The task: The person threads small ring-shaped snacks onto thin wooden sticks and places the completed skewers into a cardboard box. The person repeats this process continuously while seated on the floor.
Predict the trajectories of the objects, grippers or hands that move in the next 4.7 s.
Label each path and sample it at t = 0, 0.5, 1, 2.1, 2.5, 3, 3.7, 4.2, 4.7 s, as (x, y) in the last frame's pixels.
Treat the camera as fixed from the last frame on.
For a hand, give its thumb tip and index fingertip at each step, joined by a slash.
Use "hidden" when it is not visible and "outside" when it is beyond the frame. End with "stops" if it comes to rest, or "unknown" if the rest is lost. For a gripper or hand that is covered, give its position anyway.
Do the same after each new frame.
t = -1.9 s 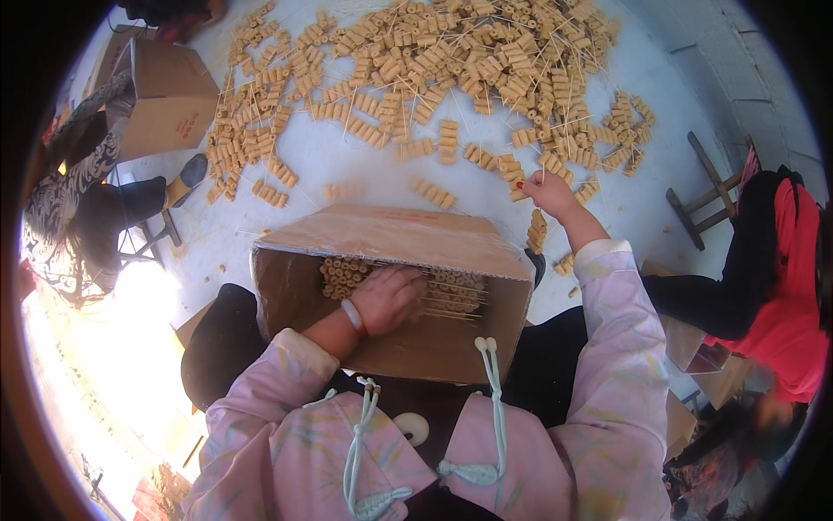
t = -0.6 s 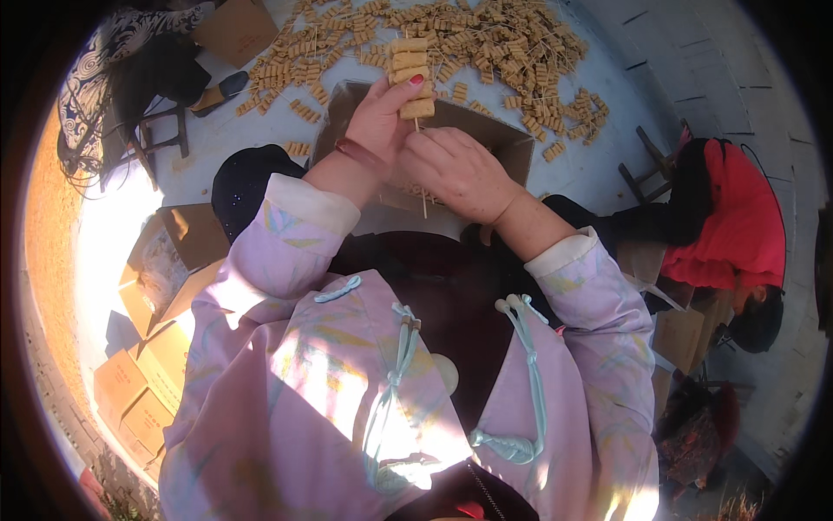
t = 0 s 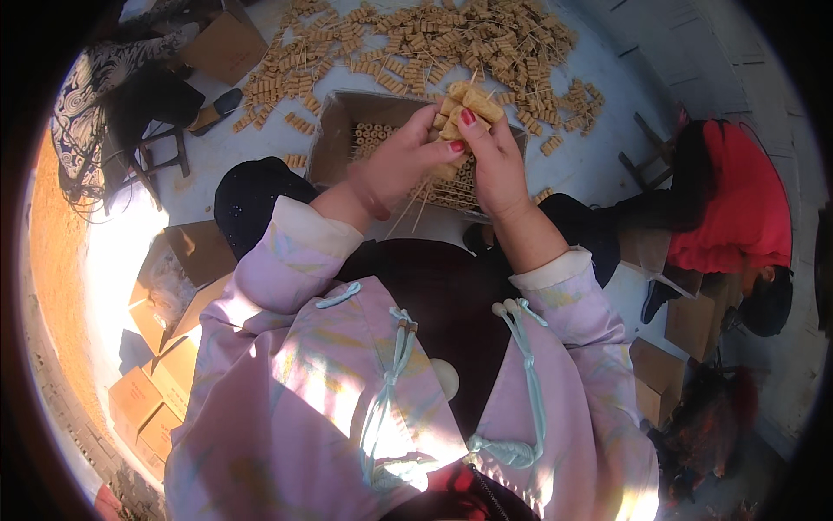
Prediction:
bunch of tan ring-snack skewers: (465, 115) (455, 114) (426, 70) (399, 78) (426, 80) (446, 104) (444, 101) (437, 89) (431, 86)
tan ring-snack skewer: hidden hidden hidden (486, 121) (535, 72) (493, 72) (481, 67) (476, 61) (483, 62)
left hand: (456, 142)/(464, 112) (450, 134)/(455, 111) (426, 78)/(434, 66) (398, 63)/(403, 72) (430, 68)/(436, 64) (451, 91)/(475, 90) (447, 90)/(469, 88) (430, 67)/(463, 69) (413, 61)/(444, 61)
right hand: (466, 114)/(466, 89) (456, 104)/(458, 84) (422, 63)/(428, 46) (500, 133)/(505, 124) (557, 83)/(561, 63) (516, 56)/(505, 40) (497, 44)/(484, 40) (484, 68)/(470, 63) (479, 69)/(479, 57)

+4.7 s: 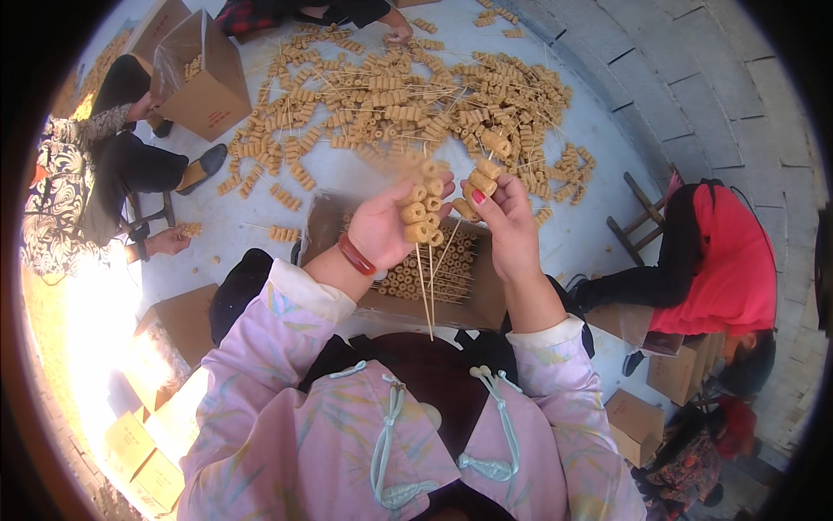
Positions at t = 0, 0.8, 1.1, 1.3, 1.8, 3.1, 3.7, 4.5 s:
bunch of tan ring-snack skewers: (424, 206) (424, 199) (422, 193) (399, 183) (383, 176) (389, 183) (407, 189) (436, 202)
pair of tan ring-snack skewers: hidden hidden hidden hidden (518, 200) (503, 208) (496, 222) (569, 187)
left hand: (406, 178)/(439, 171) (404, 181)/(432, 167) (403, 178)/(430, 165) (383, 167)/(405, 157) (374, 167)/(382, 155) (385, 169)/(391, 165) unknown
right hand: (477, 192)/(478, 170) (417, 237)/(452, 173) (414, 227)/(450, 166) (458, 199)/(473, 162) (509, 222)/(509, 211) (511, 215)/(512, 206) (506, 232)/(509, 225) (598, 192)/(590, 168)

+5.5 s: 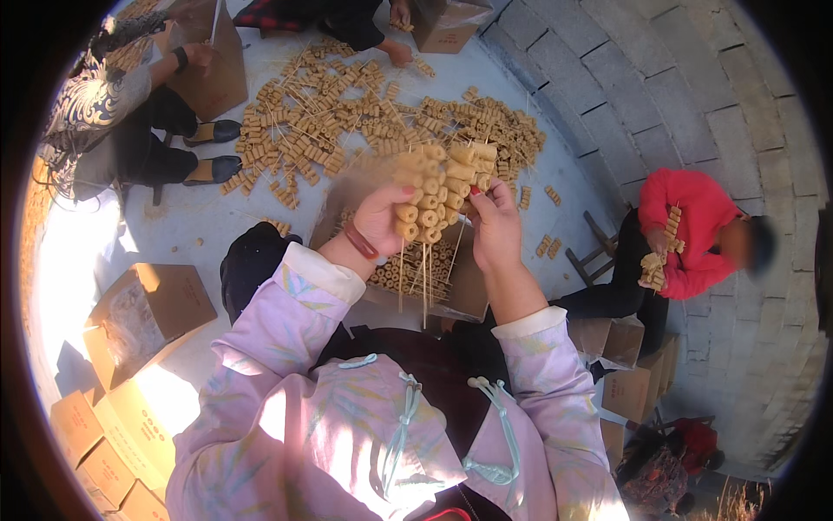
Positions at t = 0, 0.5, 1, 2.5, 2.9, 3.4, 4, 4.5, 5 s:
bunch of tan ring-snack skewers: (422, 195) (435, 194) (437, 192) (428, 176) (427, 179) (418, 167) (413, 203) (422, 246) (399, 244)
left hand: (408, 188)/(440, 173) (417, 192)/(444, 175) (415, 192)/(441, 170) (408, 176)/(438, 152) (414, 182)/(439, 159) (412, 174)/(434, 150) (418, 219)/(423, 189) (386, 282)/(388, 260) (401, 300)/(398, 286)
right hand: (474, 191)/(473, 179) (467, 208)/(478, 181) (454, 205)/(475, 180) (461, 182)/(465, 167) (458, 184)/(466, 168) (404, 208)/(454, 153) (415, 237)/(427, 180) (435, 258)/(420, 225) (407, 269)/(411, 221)

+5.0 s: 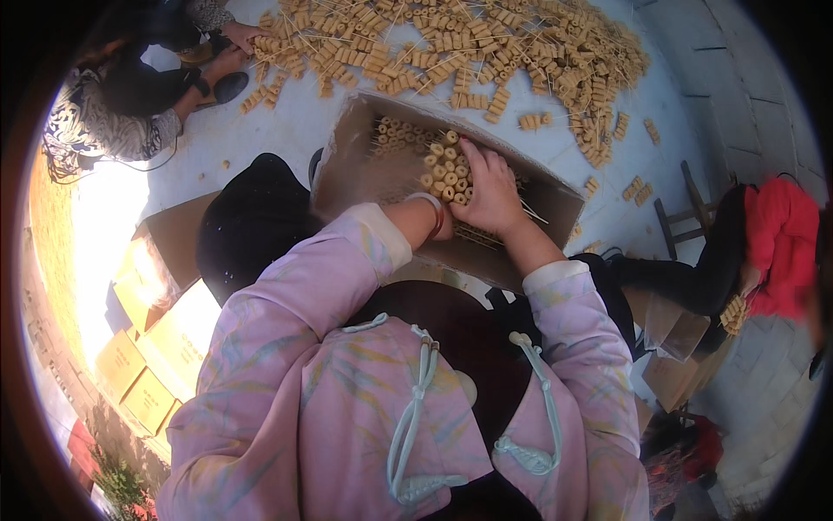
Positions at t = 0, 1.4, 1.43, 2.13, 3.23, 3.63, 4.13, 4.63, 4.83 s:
bunch of tan ring-snack skewers: (449, 169) (442, 165) (442, 165) (442, 163) (468, 172) (467, 167) stops
left hand: (449, 233)/(450, 213) (453, 247)/(448, 206) (453, 247)/(449, 206) (445, 243)/(449, 210) (449, 174)/(466, 147) (445, 175)/(459, 164) (445, 177)/(457, 168) (443, 172)/(452, 141) (442, 174)/(452, 142)
right hand: (458, 202)/(467, 140) (459, 191)/(459, 141) (459, 191)/(460, 141) (463, 190)/(461, 153) (483, 202)/(491, 194) (474, 191)/(482, 184) stops

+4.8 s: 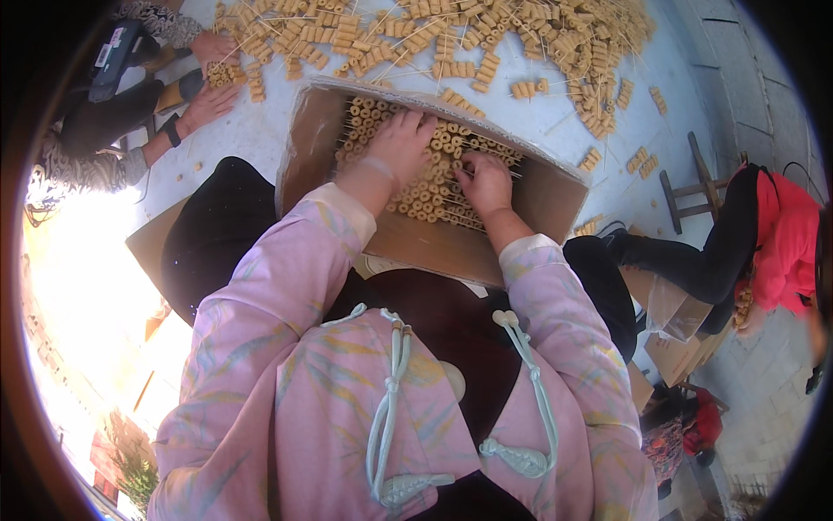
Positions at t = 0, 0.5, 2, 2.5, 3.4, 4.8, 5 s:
left hand: (424, 154)/(434, 118) (423, 153)/(431, 122) (410, 149)/(396, 141) (418, 149)/(408, 146) (411, 156)/(412, 144) (414, 150)/(400, 137) (415, 150)/(401, 136)
right hand: (459, 170)/(467, 158) (460, 164)/(467, 136) (458, 173)/(466, 165) (457, 173)/(453, 158) (458, 166)/(461, 141) stops

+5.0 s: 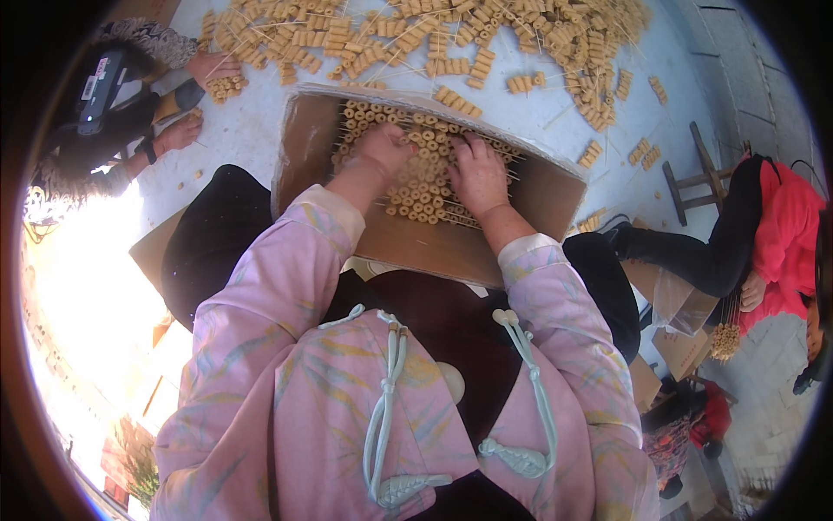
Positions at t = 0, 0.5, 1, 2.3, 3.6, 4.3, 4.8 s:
bunch of tan ring-snack skewers: (431, 141) (430, 141) (436, 142) (449, 145) (435, 151) stops
left hand: (412, 150)/(398, 136) (410, 153)/(397, 137) (413, 148)/(409, 130) (425, 167)/(439, 147) (395, 206)/(383, 187) (379, 164)/(378, 141) (232, 128)/(222, 109)
right hand: (451, 168)/(455, 139) (452, 170)/(455, 140) (455, 167)/(459, 139) (466, 173)/(461, 164) (436, 207)/(438, 196) (477, 204)/(481, 185) (595, 151)/(587, 149)

